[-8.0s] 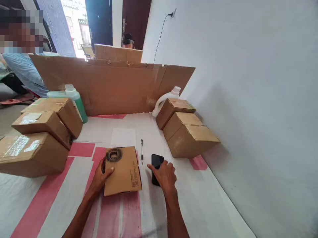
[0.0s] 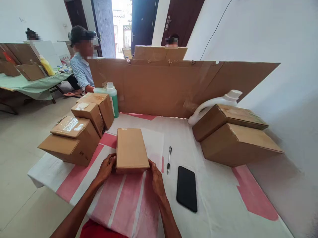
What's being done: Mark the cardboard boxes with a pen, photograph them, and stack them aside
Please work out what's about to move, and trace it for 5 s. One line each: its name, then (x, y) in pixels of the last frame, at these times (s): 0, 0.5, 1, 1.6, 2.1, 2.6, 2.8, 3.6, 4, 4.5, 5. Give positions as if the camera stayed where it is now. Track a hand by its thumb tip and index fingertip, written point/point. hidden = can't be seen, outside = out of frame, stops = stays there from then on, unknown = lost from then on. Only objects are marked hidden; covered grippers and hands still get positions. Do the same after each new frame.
cardboard box with scribbled corner: (132, 151) (127, 155) (127, 161) (128, 135) (144, 182) (140, 194) (138, 197) (136, 197) (134, 197) (133, 203) (133, 202)
black and clear pen: (169, 159) (169, 159) (169, 159) (169, 159) (169, 159) (169, 159) (169, 159) (169, 159) (169, 155) (174, 168) (170, 159)
left hand: (116, 156)/(118, 154) (110, 152)/(118, 149) unknown
right hand: (153, 164)/(146, 157) (151, 158)/(141, 152) (127, 186)/(126, 160) (143, 131)/(139, 128) (159, 159)/(156, 155) (157, 173)/(163, 159) (153, 177)/(159, 162) (164, 166)/(158, 164) (165, 158)/(168, 163) (156, 166)/(156, 169) (165, 163)/(168, 167)

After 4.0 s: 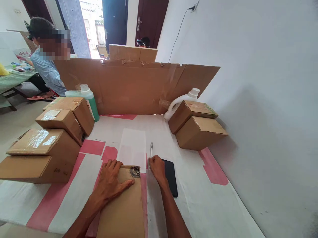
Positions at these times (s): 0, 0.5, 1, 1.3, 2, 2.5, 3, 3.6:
cardboard box with scribbled corner: (122, 204) (122, 210) (121, 209) (122, 206) (121, 208) (115, 219) stops
black and clear pen: (151, 152) (156, 165) (152, 157) (151, 159) (151, 163) stops
black smartphone: (170, 178) (170, 178) (170, 178) (170, 178) (169, 184) (131, 191) (135, 187) (136, 191)
left hand: (133, 180)/(125, 170) (133, 180)/(123, 170) (133, 179)/(124, 169) (132, 178)/(123, 170) (132, 178)/(123, 170) (121, 173)/(122, 175) stops
right hand: (148, 156)/(152, 160) (140, 167)/(140, 170) (149, 161)/(151, 163) (152, 167)/(154, 166) (164, 184)/(161, 179) (142, 179)/(121, 184) (145, 178)/(126, 180) (145, 181)/(126, 182)

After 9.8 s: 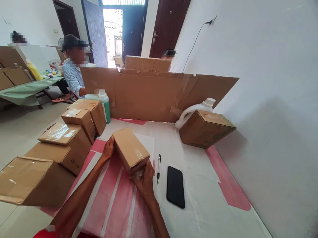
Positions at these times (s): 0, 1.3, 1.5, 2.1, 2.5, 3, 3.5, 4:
cardboard box with torn corner: (131, 151) (144, 192) (138, 191) (138, 181) stops
black and clear pen: (158, 169) (158, 169) (158, 169) (158, 169) (169, 168) (187, 168) (178, 170) (173, 156)
right hand: (131, 175)/(147, 159) (154, 184)/(161, 170) (140, 177)/(148, 164) (154, 163)/(151, 156) unknown

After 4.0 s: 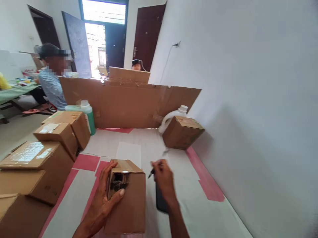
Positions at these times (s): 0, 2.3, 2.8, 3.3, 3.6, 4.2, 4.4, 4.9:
cardboard box with torn corner: (127, 198) hidden hidden (126, 193) (117, 182) (120, 167) (121, 174) (88, 156)
black and clear pen: (158, 164) hidden hidden (143, 176) stops
black smartphone: (161, 198) (120, 213) (119, 208) (170, 192) (178, 201) (177, 190) stops
right hand: (154, 163)/(154, 167) (132, 197)/(102, 218) (132, 197)/(105, 207) (182, 187)/(162, 187) (182, 191)/(183, 201) (129, 189)/(136, 172) (127, 192)/(129, 181) (110, 161)/(110, 154)

